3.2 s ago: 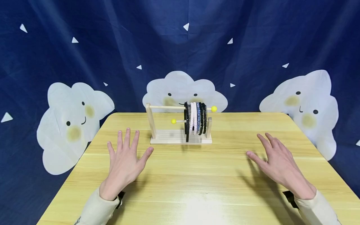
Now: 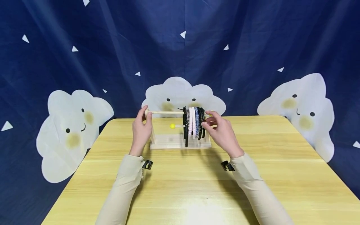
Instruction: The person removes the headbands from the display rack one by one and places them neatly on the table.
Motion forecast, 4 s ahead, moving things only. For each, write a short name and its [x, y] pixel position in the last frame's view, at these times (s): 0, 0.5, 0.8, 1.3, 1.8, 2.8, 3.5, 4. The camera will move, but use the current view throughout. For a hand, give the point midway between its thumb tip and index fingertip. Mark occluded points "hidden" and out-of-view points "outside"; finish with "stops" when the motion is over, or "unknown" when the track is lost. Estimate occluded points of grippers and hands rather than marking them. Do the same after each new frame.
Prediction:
black headband with small beads: [203, 122] [204, 122] [204, 122] [205, 122] [206, 121] [215, 111] [227, 104] [225, 111]
right hand: [203, 118] [203, 119] [204, 120] [204, 120] [207, 118] [224, 109] [240, 106] [239, 114]

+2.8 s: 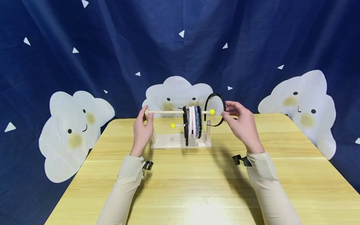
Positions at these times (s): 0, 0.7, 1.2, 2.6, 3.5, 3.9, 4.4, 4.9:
black headband with small beads: [215, 109] [226, 102] [226, 110] [222, 123] stops
right hand: [224, 107] [239, 104] [239, 112] [233, 125] [233, 124] [234, 120] [236, 109] [229, 101]

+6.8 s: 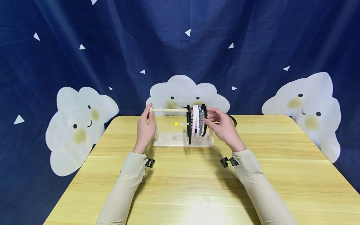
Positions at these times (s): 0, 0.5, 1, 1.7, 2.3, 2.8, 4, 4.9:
black toothed headband: [204, 120] [207, 116] [214, 112] [230, 104] [243, 103] [248, 108] [249, 119] [248, 123]
right hand: [204, 115] [210, 111] [221, 106] [244, 100] [260, 104] [266, 109] [263, 122] [261, 125]

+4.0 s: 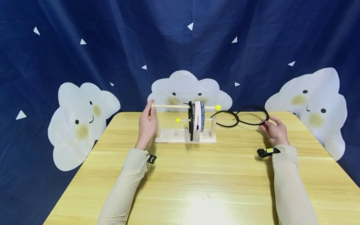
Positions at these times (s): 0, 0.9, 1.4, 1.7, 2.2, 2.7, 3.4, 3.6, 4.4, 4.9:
right hand: [266, 119] [264, 122] [263, 124] [265, 124] [264, 123] [269, 114] [275, 99] [275, 94] [249, 91] [226, 99]

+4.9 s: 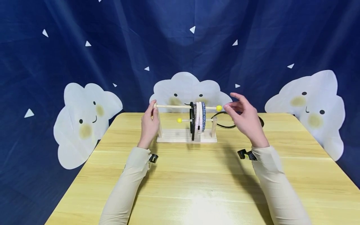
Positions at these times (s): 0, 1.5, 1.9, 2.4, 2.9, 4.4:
blue patterned headband: [204, 117] [205, 116] [207, 117] [208, 118] [211, 116] [243, 98]
right hand: [226, 99] [204, 114] [207, 113] [207, 113] [213, 111] [260, 98]

